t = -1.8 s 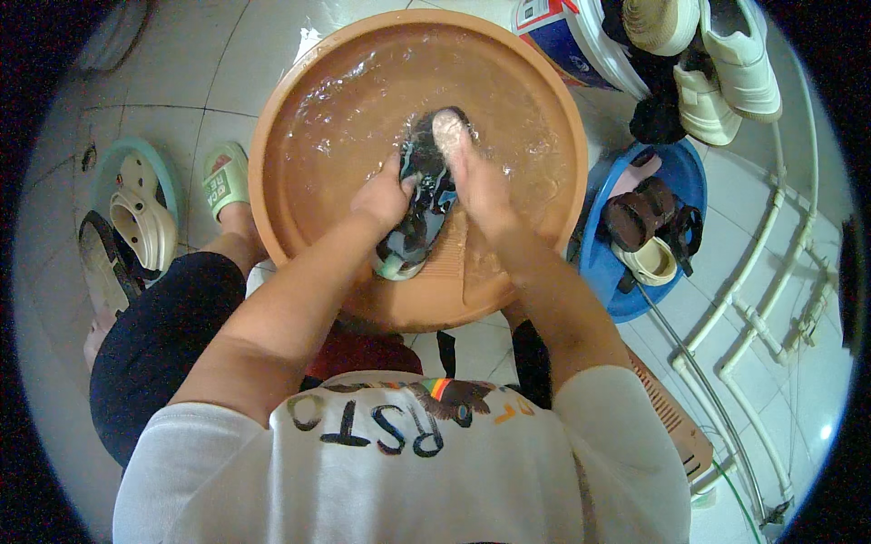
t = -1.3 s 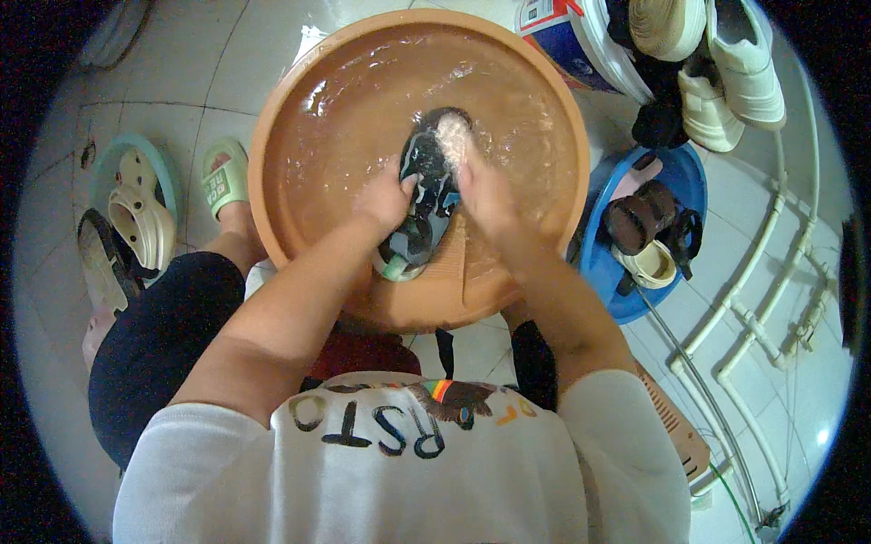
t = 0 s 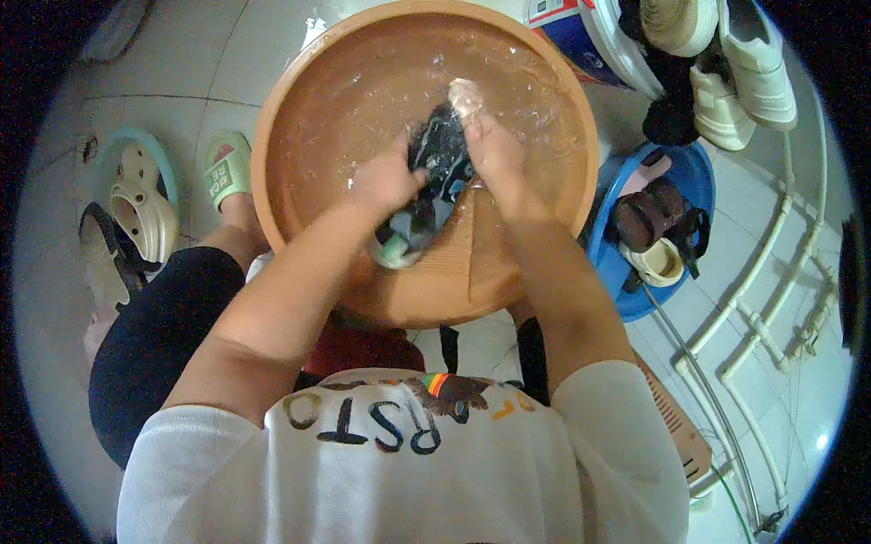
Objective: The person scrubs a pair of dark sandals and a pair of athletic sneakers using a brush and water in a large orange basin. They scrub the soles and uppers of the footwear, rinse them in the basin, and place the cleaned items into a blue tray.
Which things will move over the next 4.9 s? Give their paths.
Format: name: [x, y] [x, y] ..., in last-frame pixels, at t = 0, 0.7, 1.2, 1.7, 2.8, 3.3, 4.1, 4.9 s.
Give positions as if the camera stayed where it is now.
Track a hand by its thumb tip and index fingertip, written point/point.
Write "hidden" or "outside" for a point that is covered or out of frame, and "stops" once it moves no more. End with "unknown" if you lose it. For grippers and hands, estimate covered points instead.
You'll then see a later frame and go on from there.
black and teal sneaker with white sole: [430, 184] [446, 187] [447, 166] [426, 170] [426, 161] [427, 153] [429, 174] [433, 196]
pale pink scrub brush: [465, 101] [499, 133] [516, 151] [438, 152] [455, 107] [507, 100] [464, 82] [435, 138]
left hand: [421, 171]/[410, 138] [441, 189]/[433, 186] [435, 185]/[418, 127] [421, 184]/[406, 140] [423, 173]/[401, 140] [411, 171]/[403, 146] [427, 180]/[412, 150] [421, 190]/[402, 174]
right hand: [468, 128]/[475, 123] [503, 163]/[489, 155] [517, 165]/[521, 159] [447, 174]/[462, 131] [463, 126]/[468, 105] [502, 120]/[521, 107] [455, 105]/[473, 88] [445, 160]/[454, 132]

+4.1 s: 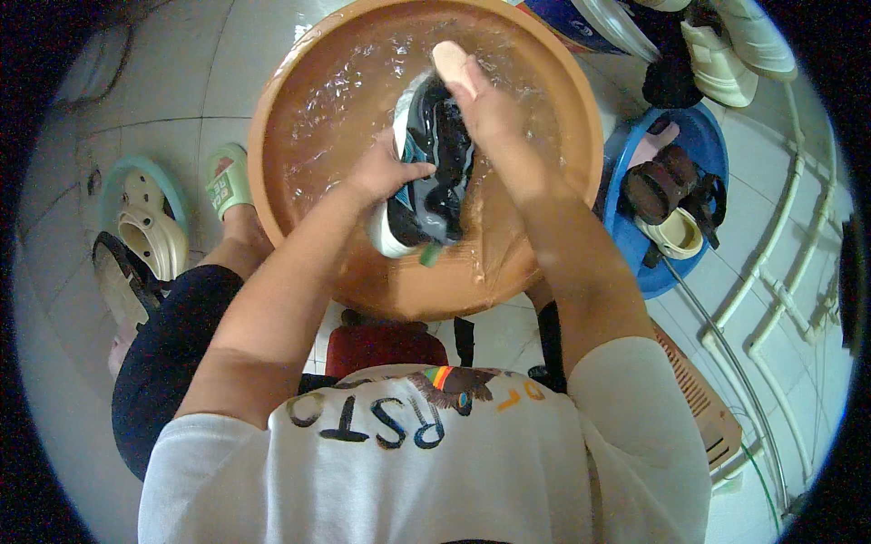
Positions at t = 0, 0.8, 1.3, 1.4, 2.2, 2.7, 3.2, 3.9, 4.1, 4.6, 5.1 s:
black and teal sneaker with white sole: [430, 163] [439, 185] [438, 185] [436, 184] [442, 183] [445, 181] [446, 181] [442, 178] [439, 163] [435, 175] [432, 146]
pale pink scrub brush: [453, 67] [432, 127] [431, 109] [439, 83] [461, 158] [447, 150] [456, 146] [455, 78] [501, 88] [465, 138] [486, 115]
left hand: [428, 169]/[411, 141] [425, 181]/[406, 167] [425, 180]/[408, 168] [421, 173]/[407, 164] [421, 175]/[411, 175] [424, 172]/[409, 159] [423, 171]/[404, 157] [423, 164]/[415, 161] [423, 150]/[407, 151] [411, 139]/[408, 132] [426, 164]/[428, 142]
right hand: [446, 91]/[464, 72] [444, 148]/[450, 118] [446, 130]/[461, 126] [445, 101]/[458, 105] [471, 172]/[476, 146] [457, 160]/[456, 130] [455, 154]/[461, 134] [456, 103]/[470, 96] [492, 88]/[499, 86] [442, 184]/[493, 128] [455, 138]/[460, 125]

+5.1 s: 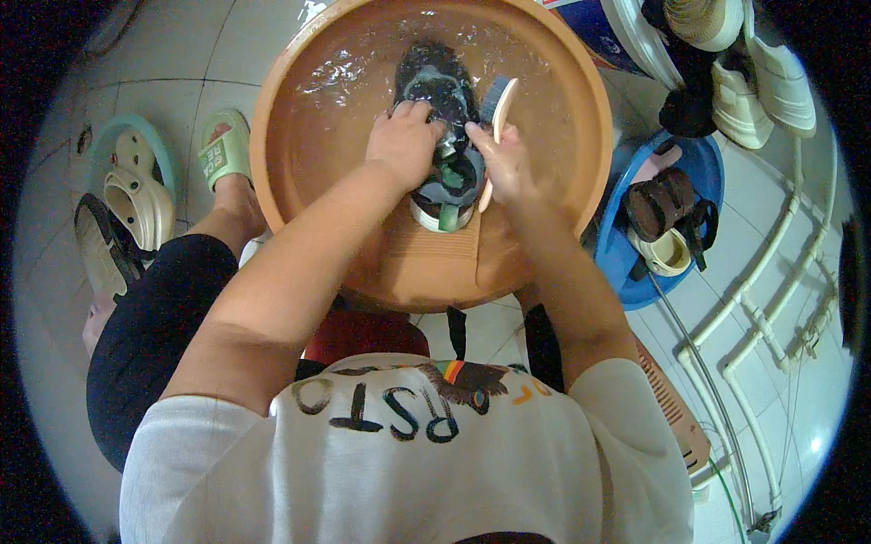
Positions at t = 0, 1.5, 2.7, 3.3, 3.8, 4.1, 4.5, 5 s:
black and teal sneaker with white sole: [441, 136] [426, 142] [413, 117] [446, 140] [465, 140] [474, 134] [544, 198] [649, 452]
pale pink scrub brush: [499, 113] [466, 137] [418, 162] [467, 111] [500, 101] [549, 123] [620, 284] [590, 429]
left hand: [433, 154]/[438, 132] [370, 60]/[389, 67] [401, 68]/[429, 75] [402, 89]/[376, 93] [400, 129]/[394, 134] [434, 123]/[447, 153] outside/[459, 28] unknown
right hand: [466, 131]/[471, 119] [426, 175]/[474, 115] [406, 188]/[445, 115] [455, 143]/[489, 101] [468, 130]/[506, 103] [495, 166]/[504, 138] [539, 310]/[633, 225] [579, 418]/[725, 454]

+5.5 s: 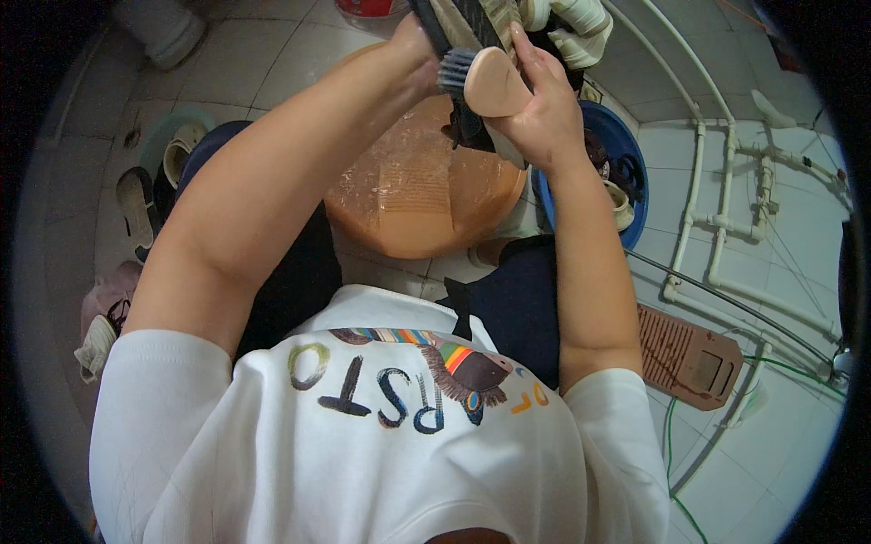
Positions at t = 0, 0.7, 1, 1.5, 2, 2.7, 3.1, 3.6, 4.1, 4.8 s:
black and teal sneaker with white sole: [476, 41] [535, 56] [528, 57] [493, 88] [473, 142] [474, 96] [482, 60] [479, 54] [471, 55] [466, 142]
pale pink scrub brush: [490, 82] [605, 57] [598, 41] [526, 53] [448, 148] [501, 97] [516, 88] [489, 89] [489, 91] [442, 153]
left hand: outside/[533, 2] [519, 65]/[500, 66] [496, 47]/[488, 70] [465, 40]/[459, 51] outside/[438, 24] [433, 43]/[426, 63] [412, 2]/[443, 22] outside outside/[503, 7] outside
right hand: [481, 104]/[513, 27] [553, 59]/[552, 53] [541, 53]/[553, 42] [502, 80]/[534, 67] [461, 166]/[483, 130] [489, 123]/[508, 84] [494, 115]/[541, 45] [487, 116]/[511, 36] [485, 113]/[512, 39] [457, 172]/[470, 130]

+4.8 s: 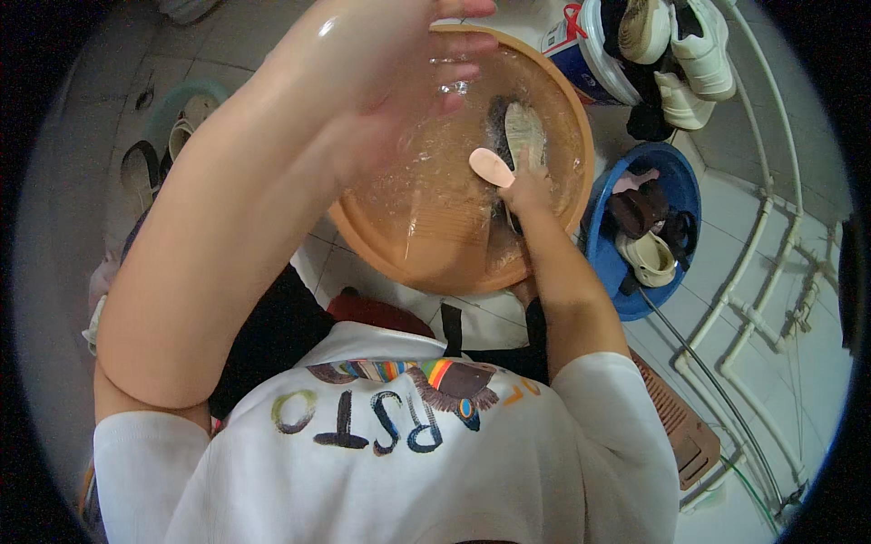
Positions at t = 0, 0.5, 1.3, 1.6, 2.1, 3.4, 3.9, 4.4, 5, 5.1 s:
black and teal sneaker with white sole: [521, 160] [519, 151] [569, 144] [584, 136] [553, 188] [553, 196] [580, 192] [527, 236] [560, 210] [570, 214]
pale pink scrub brush: [491, 167] [512, 144] [602, 216] [617, 174] [587, 150] [619, 159] [584, 164] [540, 171] hidden hidden
left hand: outside/[522, 6] [504, 18]/[515, 39] outside/[524, 0] [552, 45]/[575, 46] [609, 2]/[661, 75] [577, 131]/[586, 139] [615, 95]/[618, 121] [629, 129]/[633, 130] [616, 100]/[615, 127] [625, 98]/[626, 133]
right hand: [504, 193]/[529, 148] [512, 173]/[537, 129] [580, 239]/[638, 153] [591, 206]/[667, 139] [562, 193]/[652, 117] [592, 182]/[683, 138] [645, 206]/[707, 123] [527, 242]/[599, 123] [587, 209]/[666, 110] [611, 198]/[668, 115]

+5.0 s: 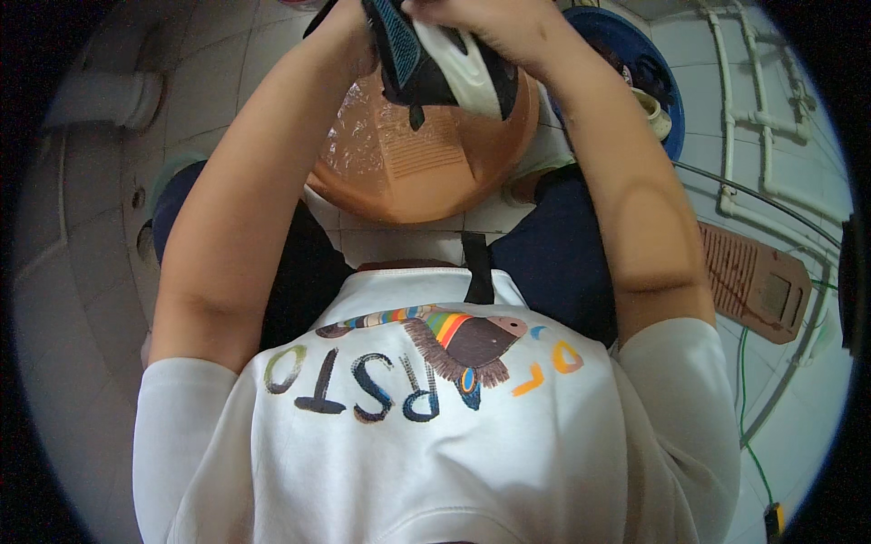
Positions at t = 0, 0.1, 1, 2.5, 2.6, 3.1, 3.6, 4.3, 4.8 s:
black and teal sneaker with white sole: [438, 48] [449, 46] [496, 72] [488, 79] [488, 80] [487, 80] [485, 80] [482, 84] [482, 86]
left hand: outside outside [379, 129]/[374, 135] [328, 128]/[337, 131] [323, 124]/[330, 127] [317, 125]/[326, 123] [369, 160]/[372, 168] [386, 186]/[386, 195] [385, 214]/[388, 205]
right hand: [410, 7]/outside outside [495, 44]/[527, 9] [492, 52]/[510, 16] [492, 51]/[509, 16] unknown

